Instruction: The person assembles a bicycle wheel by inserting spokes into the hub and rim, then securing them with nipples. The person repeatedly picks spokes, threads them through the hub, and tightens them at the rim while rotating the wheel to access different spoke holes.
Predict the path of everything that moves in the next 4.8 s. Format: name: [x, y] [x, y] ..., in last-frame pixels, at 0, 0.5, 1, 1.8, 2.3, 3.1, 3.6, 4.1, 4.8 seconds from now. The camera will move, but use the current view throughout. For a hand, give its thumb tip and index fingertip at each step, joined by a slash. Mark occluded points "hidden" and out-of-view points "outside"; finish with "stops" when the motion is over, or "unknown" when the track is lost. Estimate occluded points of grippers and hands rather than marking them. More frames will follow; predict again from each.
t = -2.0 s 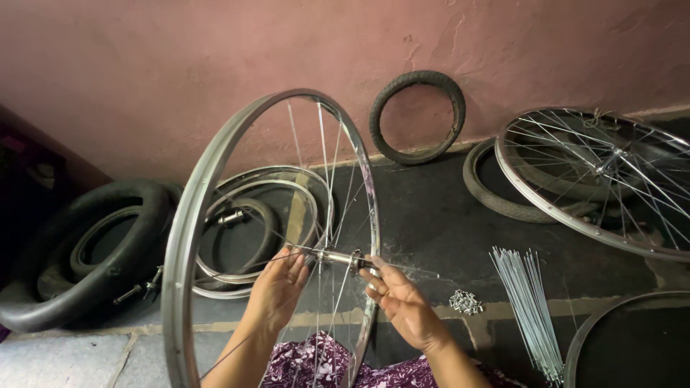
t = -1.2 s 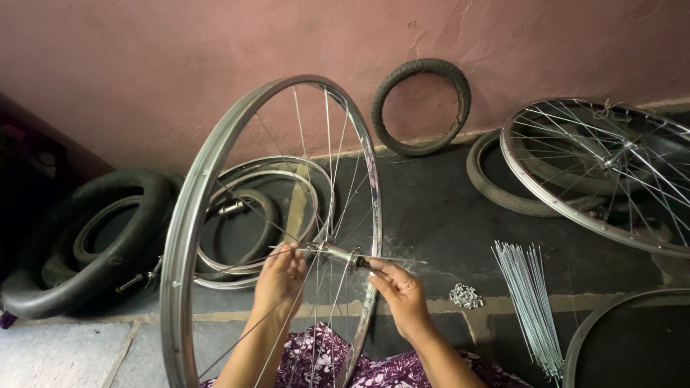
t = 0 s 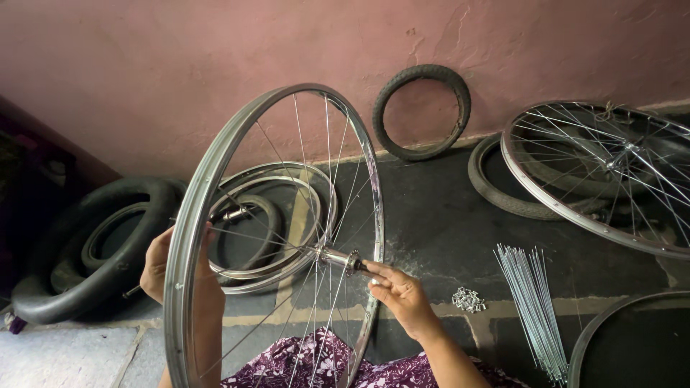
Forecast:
partly laced bicycle wheel: [300, 251] [301, 249] [298, 250] [294, 249] [286, 245] [288, 244] [294, 243] [290, 246] [317, 244]
thin steel spoke: [264, 240] [264, 230] [266, 226] hidden hidden hidden hidden hidden hidden
left hand: [203, 229]/[187, 223] [262, 199]/[199, 211] [222, 202]/[225, 194] [185, 372]/[192, 342] [171, 387]/[179, 349] [195, 371]/[199, 327] [198, 380]/[204, 336] [196, 386]/[204, 341] [257, 368]/[269, 324]
right hand: [372, 289]/[368, 265] [372, 293]/[366, 269] [371, 296]/[366, 268] [374, 297]/[368, 264] [488, 280]/[487, 271] [481, 270]/[486, 274] [482, 277]/[483, 279] [475, 281]/[475, 278] [382, 298]/[382, 292]

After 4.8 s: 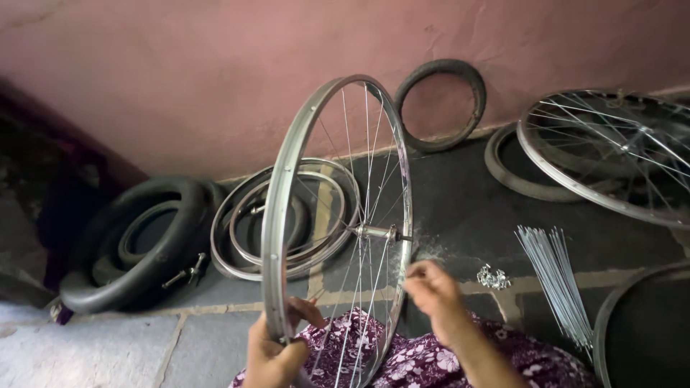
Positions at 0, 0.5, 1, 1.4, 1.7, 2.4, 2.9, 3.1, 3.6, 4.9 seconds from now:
partly laced bicycle wheel: [347, 231] [381, 228] [395, 229] [395, 229] [392, 227] [374, 229] [371, 226] [371, 223] [357, 216] [335, 235]
small metal spoke nipple: [409, 271] [410, 252] [412, 231] [413, 213] [394, 224] hidden hidden hidden hidden hidden
left hand: [298, 346]/[307, 306] [333, 343]/[308, 304] [354, 340]/[354, 320] [389, 299]/[390, 268] [387, 300]/[387, 272] [379, 298]/[369, 255] [373, 313]/[366, 254] [372, 311]/[372, 262] [304, 302]/[304, 262] [349, 290]/[337, 241]
right hand: [407, 282]/[406, 277] [372, 276]/[368, 265] [391, 263]/[390, 258] [419, 216]/[416, 213] [394, 230]/[398, 231] [377, 251]/[384, 249] [376, 264]/[383, 246] [379, 262]/[380, 242] [438, 304]/[437, 287] [447, 353]/[447, 349]

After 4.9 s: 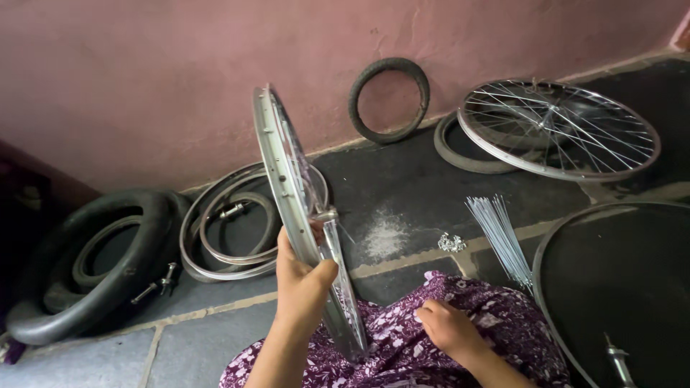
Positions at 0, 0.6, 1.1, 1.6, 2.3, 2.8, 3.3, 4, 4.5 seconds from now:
partly laced bicycle wheel: [310, 219] [313, 215] [319, 206] [322, 214] [324, 221] [325, 220] [320, 221] [317, 224] [314, 221]
left hand: [329, 266]/[313, 224] [348, 267]/[335, 227] [379, 242]/[359, 214] [362, 254]/[367, 253] [358, 257]/[366, 258] [363, 254]/[371, 249] [360, 256]/[368, 253] [358, 270]/[366, 271] [356, 273]/[360, 270]
right hand: [420, 320]/[420, 316] [451, 321]/[449, 317] [384, 334]/[387, 327] [390, 365]/[391, 360] [422, 296]/[421, 285] [369, 266]/[362, 249] [362, 273]/[355, 257] [392, 294]/[393, 259] [388, 315]/[389, 276]

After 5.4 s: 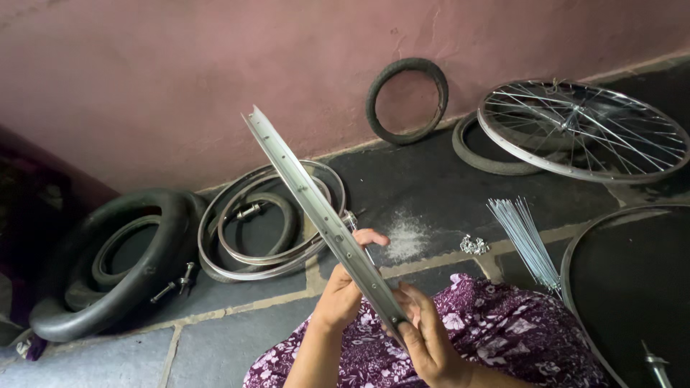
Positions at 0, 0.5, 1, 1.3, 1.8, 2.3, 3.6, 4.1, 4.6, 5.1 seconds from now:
partly laced bicycle wheel: [329, 224] [331, 220] [315, 216] [311, 217] [316, 217] [338, 218] [295, 226] [296, 223] [301, 219] [318, 219]
thin steel spoke: hidden hidden hidden hidden hidden hidden [491, 189] [419, 225] [416, 225] [394, 226]
left hand: [373, 275]/[382, 279] [374, 276]/[378, 282] [325, 285]/[296, 251] [304, 284]/[250, 253] [295, 328]/[269, 270] [285, 338]/[267, 285] [218, 350]/[187, 297] [213, 345]/[184, 285] [221, 345]/[192, 288] [247, 346]/[222, 297]
right hand: [402, 325]/[401, 286] [399, 324]/[392, 290] [337, 331]/[330, 287] [311, 367]/[286, 323] [344, 355]/[313, 355] [347, 343]/[329, 341] [496, 209]/[487, 202] [443, 230]/[424, 228] [441, 224]/[422, 225] [419, 227]/[408, 228]

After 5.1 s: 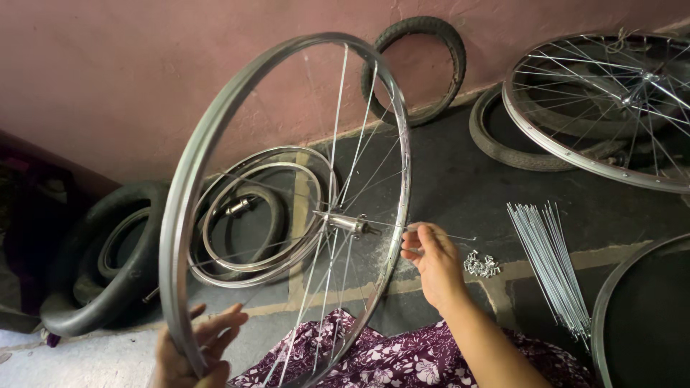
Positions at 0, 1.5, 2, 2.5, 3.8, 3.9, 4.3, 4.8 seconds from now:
partly laced bicycle wheel: [307, 219] [304, 233] [313, 232] [307, 232] [306, 234] [299, 235] [299, 236] [286, 229]
thin steel spoke: [397, 226] [271, 236] [261, 203] [261, 215] [280, 183] [274, 188] hidden hidden
left hand: [222, 361]/[198, 309] [227, 233]/[226, 232] [218, 184]/[207, 183] [199, 203]/[203, 200] [243, 155]/[258, 134] [228, 174]/[238, 157] [146, 324]/[198, 307] [177, 355]/[179, 331]
right hand: [425, 229]/[412, 229] [383, 249]/[382, 244] [385, 251]/[383, 244] [385, 251]/[382, 245] [378, 255]/[376, 250] [377, 257]/[375, 251] [375, 259]/[369, 249] [494, 243]/[492, 235]

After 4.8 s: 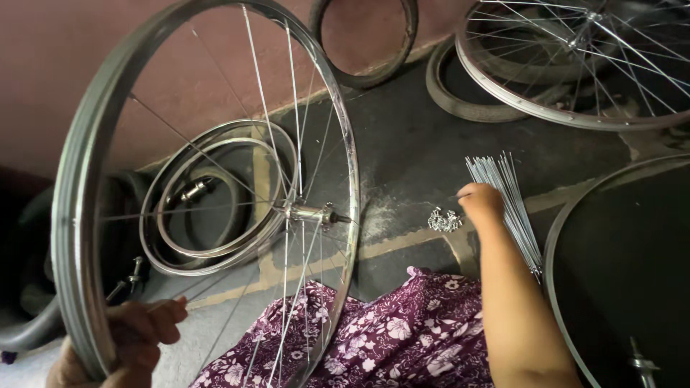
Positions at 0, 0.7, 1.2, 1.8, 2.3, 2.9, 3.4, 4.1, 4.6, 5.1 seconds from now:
partly laced bicycle wheel: [248, 207] [261, 209] [273, 201] [277, 191] [277, 191] [261, 192] [282, 215] [324, 188] [335, 181] [325, 203]
small metal spoke nipple: hidden hidden [363, 219] [281, 228] [275, 248] hidden hidden hidden hidden [367, 248]
left hand: [147, 349]/[145, 326] [172, 336]/[169, 308] [207, 294]/[206, 274] [230, 290]/[219, 269] [256, 324]/[256, 304] [223, 295]/[208, 276] [308, 249]/[297, 224] [328, 231]/[345, 220] [350, 212]/[357, 215] [340, 214]/[351, 208]
right hand: [458, 196]/[456, 189] [454, 181]/[450, 184] [364, 224]/[362, 223] [287, 236]/[286, 229] [287, 254]/[283, 251] [387, 254]/[380, 246] [408, 265]/[401, 266] [378, 303]/[375, 297] [394, 276]/[388, 268] [397, 270]/[376, 257]

